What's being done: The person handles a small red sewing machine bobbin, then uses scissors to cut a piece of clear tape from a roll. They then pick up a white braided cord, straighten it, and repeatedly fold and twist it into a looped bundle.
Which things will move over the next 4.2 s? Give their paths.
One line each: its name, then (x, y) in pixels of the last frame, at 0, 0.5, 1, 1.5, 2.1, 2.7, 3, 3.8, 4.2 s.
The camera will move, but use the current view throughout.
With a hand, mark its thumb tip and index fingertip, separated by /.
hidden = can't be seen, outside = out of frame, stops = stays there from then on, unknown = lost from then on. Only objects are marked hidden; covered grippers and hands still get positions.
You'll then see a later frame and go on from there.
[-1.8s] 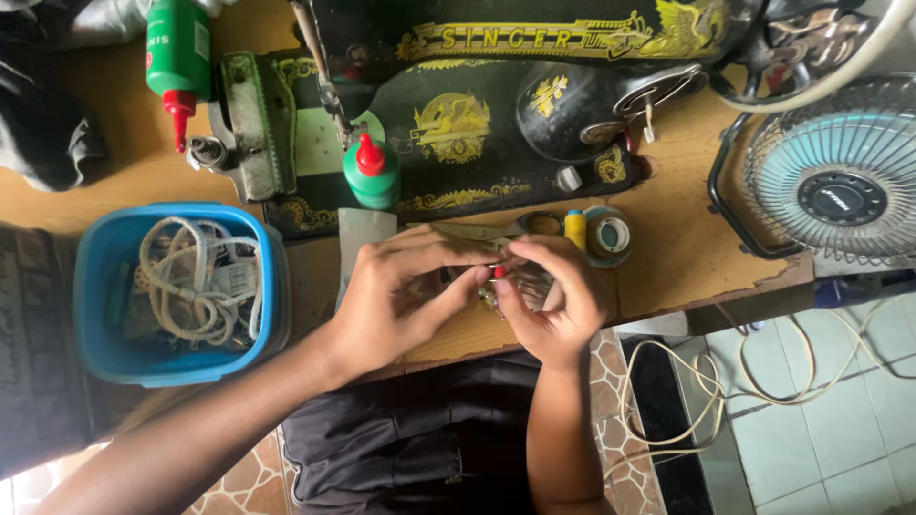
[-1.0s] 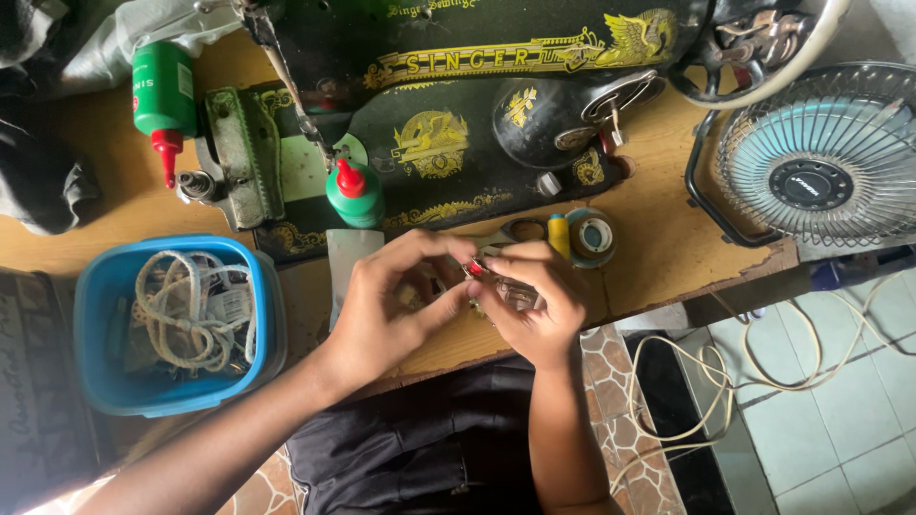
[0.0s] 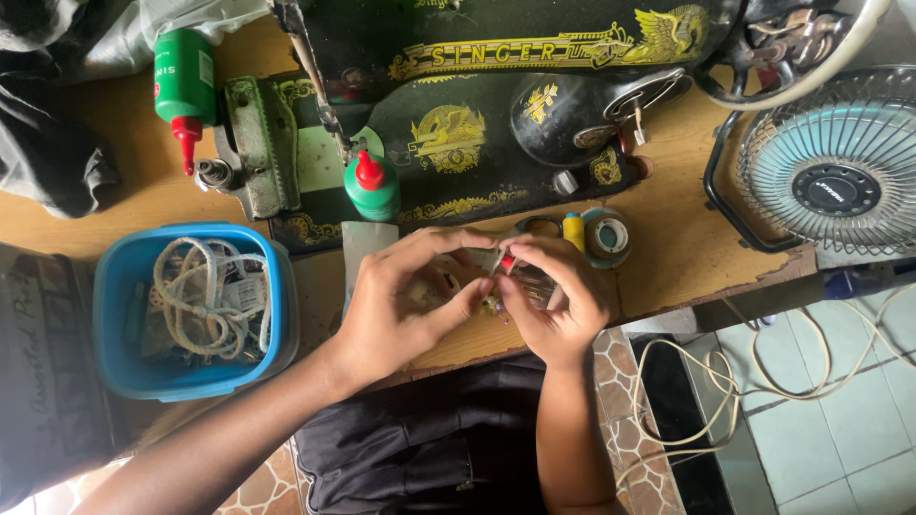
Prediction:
left hand: (481, 289)/(488, 239) (485, 287)/(490, 252) (473, 276)/(469, 263) (477, 280)/(483, 268) (482, 284)/(488, 268) (472, 279)/(476, 270) (477, 279)/(481, 271) (479, 292)/(486, 242) (478, 282)/(488, 256)
right hand: (501, 271)/(521, 243) (493, 272)/(515, 251) (493, 277)/(528, 261) (499, 276)/(544, 254) (502, 283)/(528, 258) (500, 274)/(521, 256) (494, 279)/(517, 259) (500, 274)/(519, 271) (505, 272)/(514, 269)

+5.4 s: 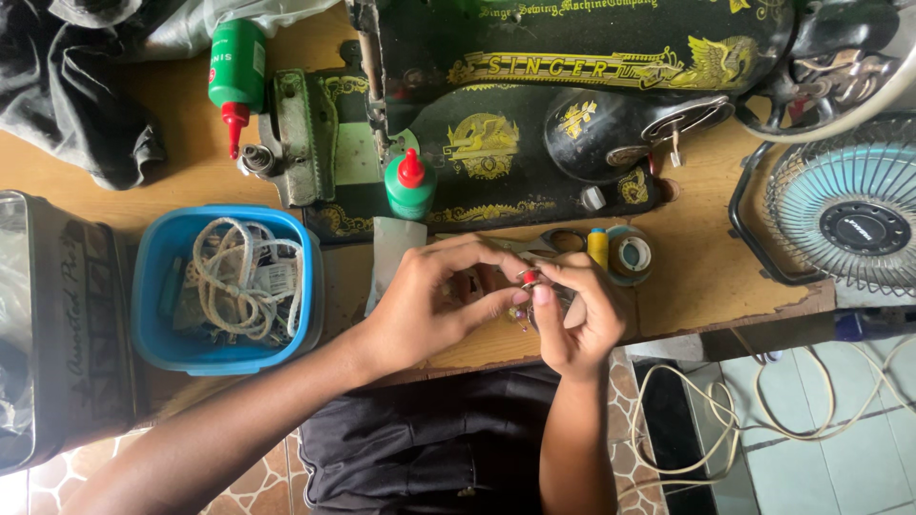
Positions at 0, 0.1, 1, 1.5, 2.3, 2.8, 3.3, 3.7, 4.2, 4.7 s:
small metal bobbin with red thread: (530, 276) (527, 274) (516, 277) (521, 285) (526, 271) (530, 289) (533, 270) (521, 270) (526, 272) (571, 267)
left hand: (514, 299)/(518, 268) (511, 293)/(512, 270) (516, 299)/(515, 260) (521, 306)/(521, 263) (511, 284)/(513, 271) (514, 299)/(521, 276) (520, 294)/(529, 253) (504, 269)/(521, 257) (526, 299)/(522, 265) (500, 291)/(507, 269)
right hand: (543, 281)/(546, 268) (537, 279)/(540, 272) (530, 286)/(538, 266) (518, 290)/(540, 265) (525, 283)/(546, 264) (532, 298)/(538, 283) (533, 281)/(547, 269) (515, 283)/(544, 259) (529, 275)/(545, 263) (574, 280)/(591, 259)

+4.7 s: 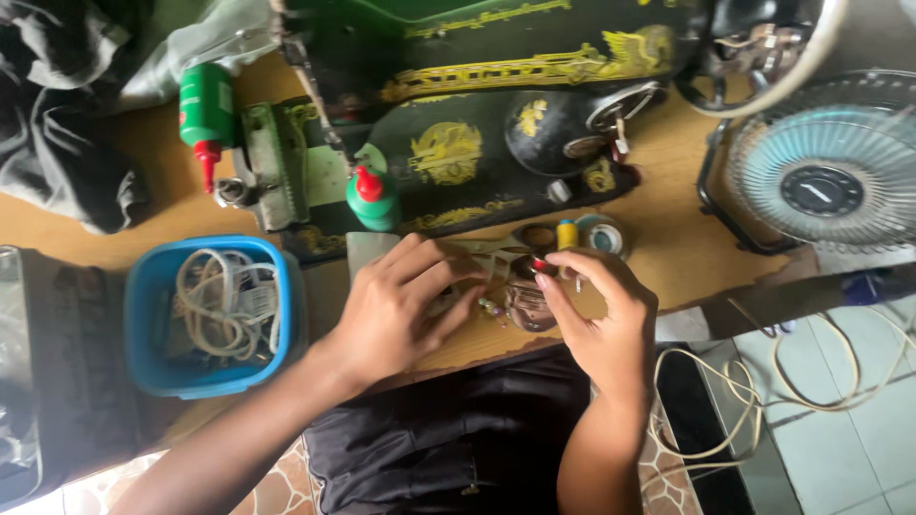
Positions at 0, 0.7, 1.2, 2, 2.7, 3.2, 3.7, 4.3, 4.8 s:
small metal bobbin with red thread: (540, 266) (457, 294) (415, 305) hidden hidden hidden hidden hidden hidden
small metal thread snips: hidden hidden hidden hidden (179, 348) hidden hidden (187, 316) (438, 318)
white braided cord: (226, 303) (226, 303) (226, 303) (171, 267) (190, 257) (187, 263) (189, 263) (227, 295) (227, 295)
left hand: (472, 293)/(474, 272) (426, 349)/(414, 318) (407, 353)/(388, 328) (109, 343)/(102, 309) (127, 354)/(127, 307) (179, 340)/(193, 339) (191, 332)/(214, 322) (199, 377)/(208, 347) (417, 372)/(429, 333)
right hand: (544, 278)/(557, 257) (464, 303)/(467, 292) (434, 314)/(433, 302) (177, 355)/(163, 323) (198, 275)/(184, 262) (198, 282)/(181, 270) (209, 282)/(196, 267) (290, 313)/(265, 282) (460, 340)/(436, 290)

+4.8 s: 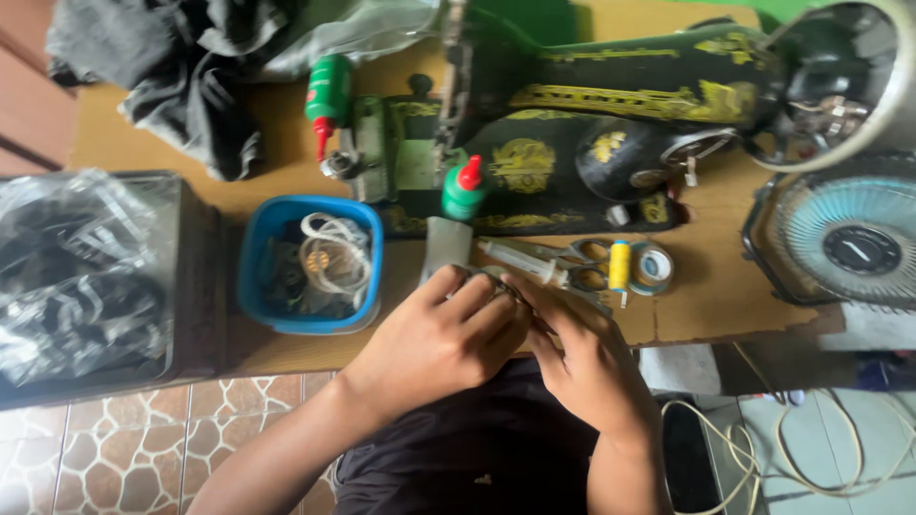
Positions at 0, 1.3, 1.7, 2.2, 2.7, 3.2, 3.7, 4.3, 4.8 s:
roll of clear yellowish tape: (654, 265) (675, 281) (592, 301) (594, 329) (583, 327) (582, 289) (586, 296) (561, 256) (551, 246)
small metal thread snips: (518, 298) (731, 292) (642, 314) (649, 326) (634, 327) (656, 272) (663, 289) (566, 399) (605, 366)
left hand: (495, 341)/(514, 307) (641, 306)/(660, 287) (567, 317)/(585, 287) (563, 346)/(592, 284) (556, 341)/(571, 298) (556, 298)/(576, 253) (564, 308)/(580, 254) (551, 285)/(545, 234) (544, 282)/(529, 239)
right hand: (528, 324)/(517, 274) (699, 309)/(717, 293) (610, 306)/(622, 273) (606, 323)/(613, 300) (586, 331)/(599, 309) (629, 292)/(621, 262) (630, 301)/(608, 275) (547, 399)/(557, 377) (575, 348)/(574, 364)

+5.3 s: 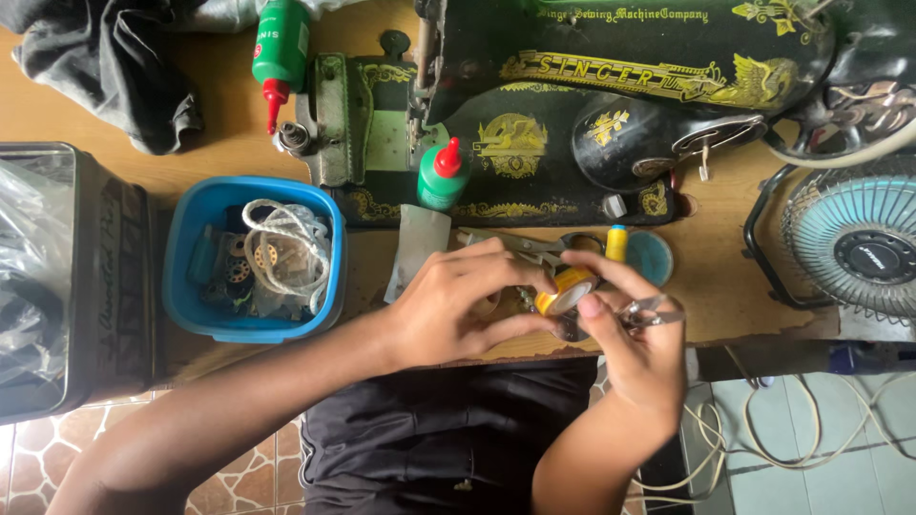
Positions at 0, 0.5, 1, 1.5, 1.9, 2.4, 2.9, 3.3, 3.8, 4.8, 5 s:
roll of clear yellowish tape: (567, 292) (575, 315) (572, 315) (561, 318) (555, 321) (578, 309) (555, 286) (547, 305) (539, 312) stops
small metal thread snips: (647, 315) (656, 331) (647, 332) (630, 325) (618, 325) (651, 314) (666, 287) (669, 325) (657, 319) (667, 321) (669, 318)
left hand: (547, 333)/(544, 283) (538, 304)/(547, 284) (535, 310)/(537, 298) (527, 312)/(510, 295) (521, 326)/(519, 305) (539, 336)/(547, 266) (541, 331)/(555, 256) (549, 348)/(558, 274) (547, 357)/(545, 280) (548, 357)/(569, 302) (546, 350)/(571, 298)
right hand: (586, 299)/(580, 257) (595, 305)/(587, 283) (592, 300)/(584, 284) (574, 300)/(566, 290) (568, 303)/(557, 295) (604, 291)/(591, 279) (598, 291)/(601, 269) (593, 316)/(593, 292) (578, 311)/(584, 301) (593, 317)/(592, 303) (593, 312)/(597, 290)

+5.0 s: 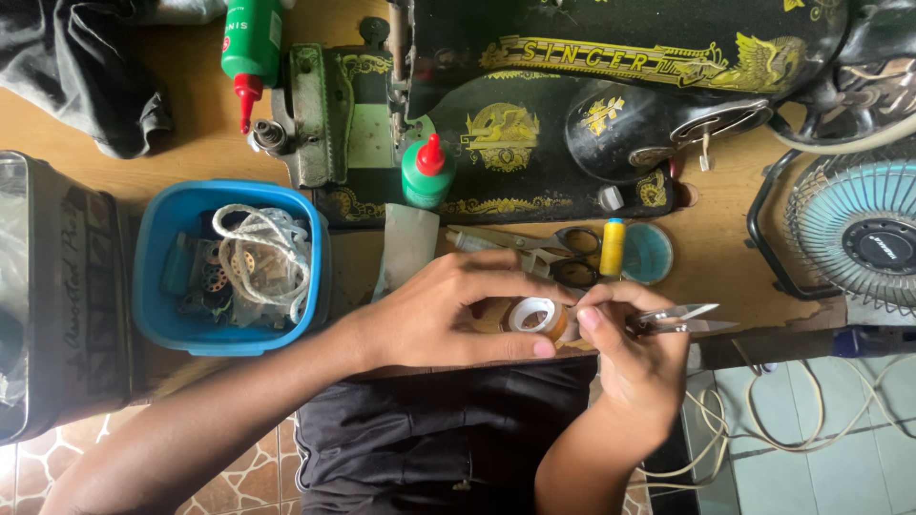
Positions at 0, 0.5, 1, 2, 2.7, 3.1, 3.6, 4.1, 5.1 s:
roll of clear yellowish tape: (535, 318) (537, 301) (528, 282) (534, 283) stops
small metal thread snips: (668, 319) (639, 308) (617, 313) (599, 321) (589, 321) stops
left hand: (538, 357)/(565, 302) (539, 339)/(563, 279) (536, 310)/(536, 259) (538, 329)/(542, 256) (533, 337)/(560, 256) stops
right hand: (590, 313)/(594, 290) (632, 328)/(610, 305) (604, 325)/(595, 289) (578, 337)/(580, 302) (573, 339)/(570, 304) (575, 339)/(572, 306) (575, 338)/(573, 309) (578, 332)/(574, 302) (577, 343)/(580, 306)

